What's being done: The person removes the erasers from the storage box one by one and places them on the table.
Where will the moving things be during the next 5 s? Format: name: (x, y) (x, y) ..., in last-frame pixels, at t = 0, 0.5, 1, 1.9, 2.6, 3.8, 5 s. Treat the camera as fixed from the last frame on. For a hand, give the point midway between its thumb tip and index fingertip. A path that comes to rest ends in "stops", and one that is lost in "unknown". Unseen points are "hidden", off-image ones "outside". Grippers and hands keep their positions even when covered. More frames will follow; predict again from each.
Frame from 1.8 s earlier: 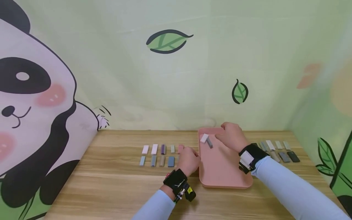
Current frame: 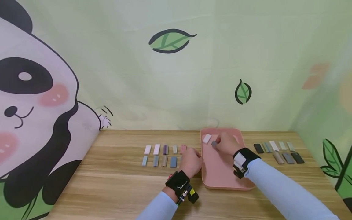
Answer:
grey eraser: (214, 144) (243, 139) (271, 154) (269, 157) stops
right hand: (211, 144) (237, 136) (262, 149) (261, 154) (259, 147) (205, 131) (202, 137)

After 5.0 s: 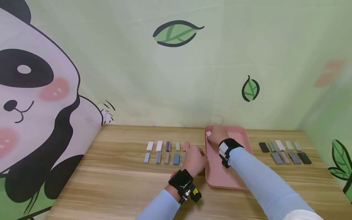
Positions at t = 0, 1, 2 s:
white eraser: (208, 133) (218, 138) (266, 152)
right hand: (205, 134) (216, 140) (257, 154)

